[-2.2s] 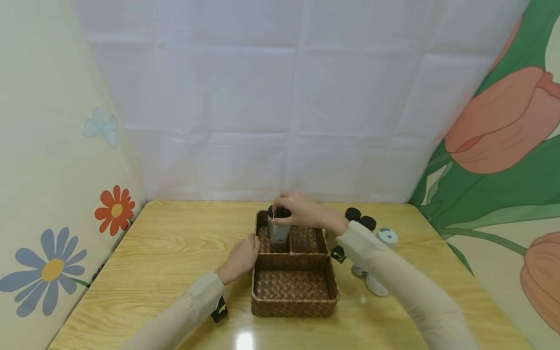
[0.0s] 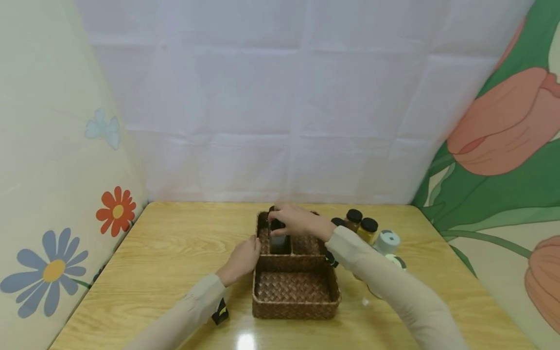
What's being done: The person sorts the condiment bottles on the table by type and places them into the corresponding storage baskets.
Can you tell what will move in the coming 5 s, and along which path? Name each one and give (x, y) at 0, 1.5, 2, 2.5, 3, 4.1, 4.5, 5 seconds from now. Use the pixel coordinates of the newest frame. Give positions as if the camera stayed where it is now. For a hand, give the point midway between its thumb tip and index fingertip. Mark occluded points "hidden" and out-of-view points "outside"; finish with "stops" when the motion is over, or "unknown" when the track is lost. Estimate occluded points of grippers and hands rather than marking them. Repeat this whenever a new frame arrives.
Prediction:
right hand: (282, 231) (297, 231) (303, 230) (310, 231) (318, 233) (334, 233) (342, 234) (351, 239)

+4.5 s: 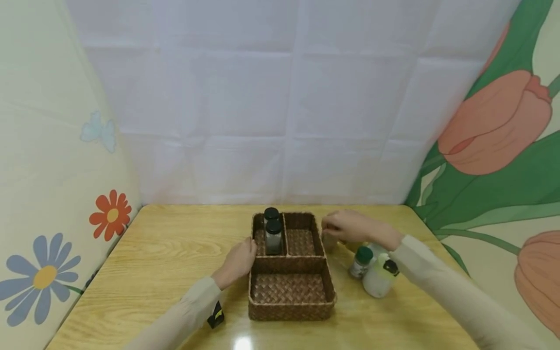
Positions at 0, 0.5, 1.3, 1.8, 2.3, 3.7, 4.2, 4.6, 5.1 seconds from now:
small spice bottle with dark green cap: (361, 262) (361, 262) (361, 262) (361, 262) (361, 262) (357, 263) (357, 261) (356, 256) (353, 250)
right hand: (336, 234) (345, 238) (354, 246) (360, 252) (361, 258) (366, 263) (366, 257) (365, 253) (364, 250)

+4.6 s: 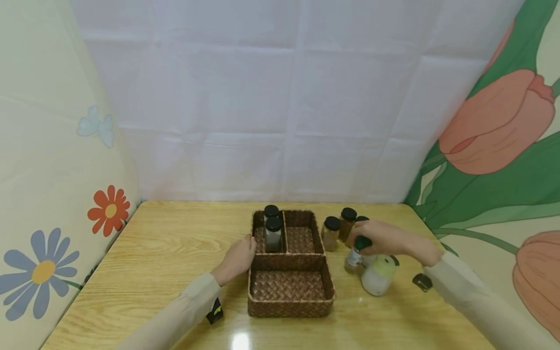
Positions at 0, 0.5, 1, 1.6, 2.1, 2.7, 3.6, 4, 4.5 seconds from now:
small spice bottle with dark green cap: (357, 254) (355, 248) (352, 245) (351, 241) (348, 236) (340, 233) (324, 231) (313, 232) (302, 232)
right hand: (365, 252) (364, 248) (359, 242) (358, 237) (355, 232) (348, 229) (333, 227) (321, 229) (309, 230)

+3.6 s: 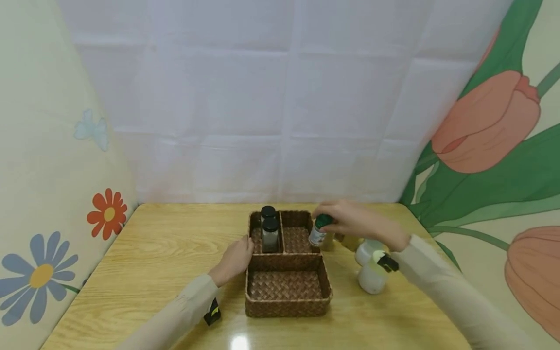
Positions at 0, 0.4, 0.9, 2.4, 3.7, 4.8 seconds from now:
small spice bottle with dark green cap: (319, 230) (309, 231) (298, 232) (272, 238) (271, 245) (271, 245)
right hand: (328, 226) (317, 228) (305, 229) (278, 237) (277, 249) (279, 246)

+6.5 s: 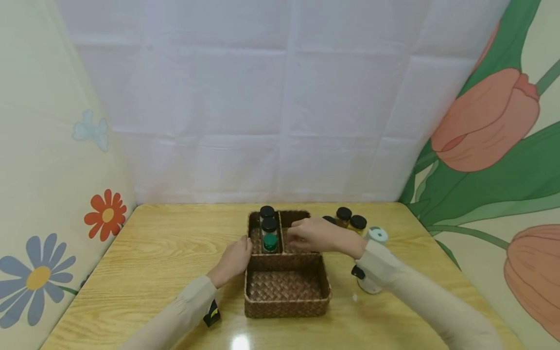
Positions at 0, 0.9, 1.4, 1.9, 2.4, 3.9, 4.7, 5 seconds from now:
white shaker with light green lid: (370, 280) (370, 280) (370, 280) (370, 280) (370, 280) (370, 280) (370, 280) (369, 269)
right hand: (301, 246) (316, 248) (326, 249) (333, 250) (346, 250) (373, 260) (380, 268) (383, 270)

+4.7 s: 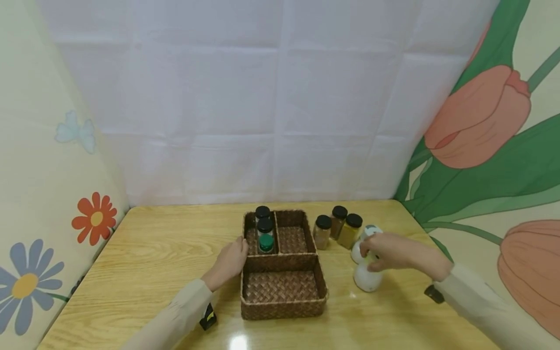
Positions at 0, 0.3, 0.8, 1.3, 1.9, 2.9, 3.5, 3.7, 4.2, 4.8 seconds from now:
white shaker with light green lid: (369, 272) (370, 271) (369, 271) (369, 271) (369, 267) (361, 262) (355, 256) (354, 254) (352, 249) (346, 241)
right hand: (377, 267) (380, 269) (382, 270) (381, 269) (380, 267) (370, 257) (363, 249) (361, 246) (358, 241) (352, 230)

